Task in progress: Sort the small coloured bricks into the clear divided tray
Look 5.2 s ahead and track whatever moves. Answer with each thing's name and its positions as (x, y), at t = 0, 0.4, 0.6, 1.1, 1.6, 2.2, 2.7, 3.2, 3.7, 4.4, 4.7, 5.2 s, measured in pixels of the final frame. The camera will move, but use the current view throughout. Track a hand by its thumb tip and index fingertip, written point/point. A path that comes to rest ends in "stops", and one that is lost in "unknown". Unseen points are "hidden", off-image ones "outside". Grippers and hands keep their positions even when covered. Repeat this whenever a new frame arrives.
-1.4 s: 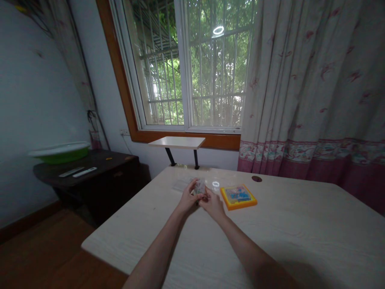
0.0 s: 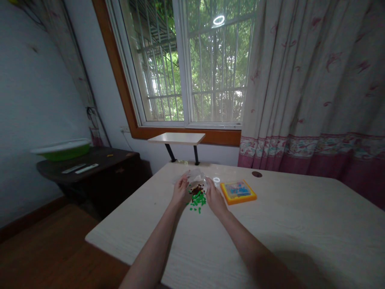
clear plastic box: (197, 181) (198, 181) (192, 180) (164, 194) (176, 190) stops
clear plastic box: (237, 189) (237, 189) (237, 189) (235, 189) (223, 179) (202, 182) (204, 184) (204, 187) (200, 183) (197, 179) (166, 175) (163, 202)
left hand: (187, 177)/(191, 173) (204, 188)/(201, 174) (197, 180)/(194, 172) (162, 186)/(154, 183) (175, 187)/(165, 186) (205, 187)/(204, 172) (206, 186)/(206, 172) (204, 188)/(205, 173) (197, 182)/(200, 177) (201, 184)/(198, 171) (171, 172)/(164, 168) (157, 193)/(152, 191)
right hand: (208, 190)/(207, 178) (208, 192)/(205, 178) (206, 190)/(197, 182) (236, 199)/(229, 181) (224, 187)/(221, 173) (200, 198)/(203, 187) (203, 197)/(202, 185) (205, 197)/(205, 188) (211, 195)/(211, 192) (202, 198)/(198, 189) (213, 187)/(210, 182) (233, 201)/(233, 181)

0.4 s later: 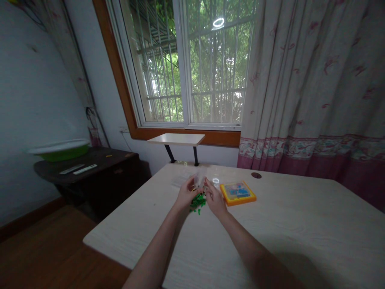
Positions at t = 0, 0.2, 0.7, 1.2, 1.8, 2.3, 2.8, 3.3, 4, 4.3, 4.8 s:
clear plastic box: (198, 182) (192, 182) (163, 195) (175, 191) (179, 191) stops
clear plastic box: (237, 190) (237, 190) (235, 190) (223, 180) (201, 183) (203, 185) (204, 188) (200, 184) (196, 180) (165, 176) (162, 203)
left hand: (203, 189)/(200, 175) (197, 181)/(194, 173) (161, 187)/(153, 184) (174, 188)/(164, 187) (204, 188)/(204, 173) (206, 187)/(206, 173) (204, 189)/(204, 174) (196, 183)/(199, 178) (201, 186)/(198, 172) (170, 173)/(164, 168) (156, 194)/(152, 192)
right hand: (208, 193)/(205, 179) (205, 191)/(197, 183) (236, 200)/(229, 182) (224, 189)/(220, 174) (199, 199)/(202, 188) (203, 198)/(202, 186) (205, 198)/(205, 189) (211, 196)/(210, 193) (202, 199)/(198, 190) (213, 188)/(210, 183) (232, 202)/(233, 182)

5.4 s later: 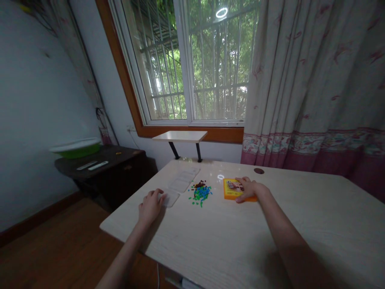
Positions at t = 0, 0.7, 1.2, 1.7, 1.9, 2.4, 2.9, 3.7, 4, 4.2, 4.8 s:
clear plastic box: (168, 197) (173, 191) (167, 190) stops
yellow box with picture lid: (239, 189) (228, 182) (207, 180) (205, 182) (204, 181) (202, 181) (201, 179) (201, 175) (196, 171) (195, 171) (183, 167)
left hand: (164, 194)/(162, 194) (176, 182)/(176, 182) (203, 193)/(207, 180) (198, 190)/(203, 179) (195, 186)/(198, 176) (190, 183)/(192, 174) (190, 184)/(193, 176) (188, 181)/(189, 176) (190, 180)/(190, 177) unknown
right hand: (237, 202)/(236, 177) (227, 193)/(228, 171) (204, 196)/(218, 171) (206, 196)/(217, 171) (207, 196)/(216, 171) (207, 198)/(215, 170) (213, 196)/(213, 170) (216, 188)/(214, 173) (209, 188)/(210, 171) (205, 188)/(205, 172) (199, 194)/(195, 182)

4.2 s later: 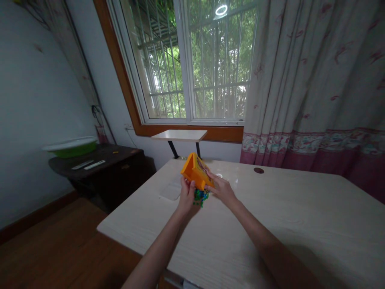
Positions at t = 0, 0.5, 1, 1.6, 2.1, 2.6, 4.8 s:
yellow box with picture lid: (197, 172) (184, 168) (147, 184) (162, 180) stops
right hand: (206, 188)/(206, 172) (200, 194)/(196, 183) (200, 209)/(204, 182) (190, 187)/(191, 182) (192, 185)/(190, 186) (195, 180)/(191, 186) unknown

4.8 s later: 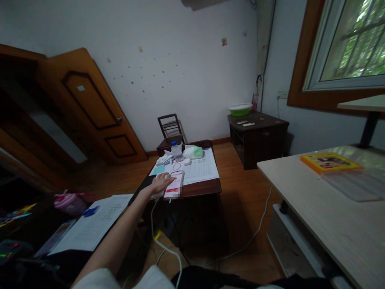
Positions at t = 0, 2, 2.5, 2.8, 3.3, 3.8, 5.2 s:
left hand: (174, 178)/(173, 178) (147, 196)/(146, 188) (146, 196)/(141, 186) (150, 183)/(147, 175) (314, 187)/(321, 184) outside outside

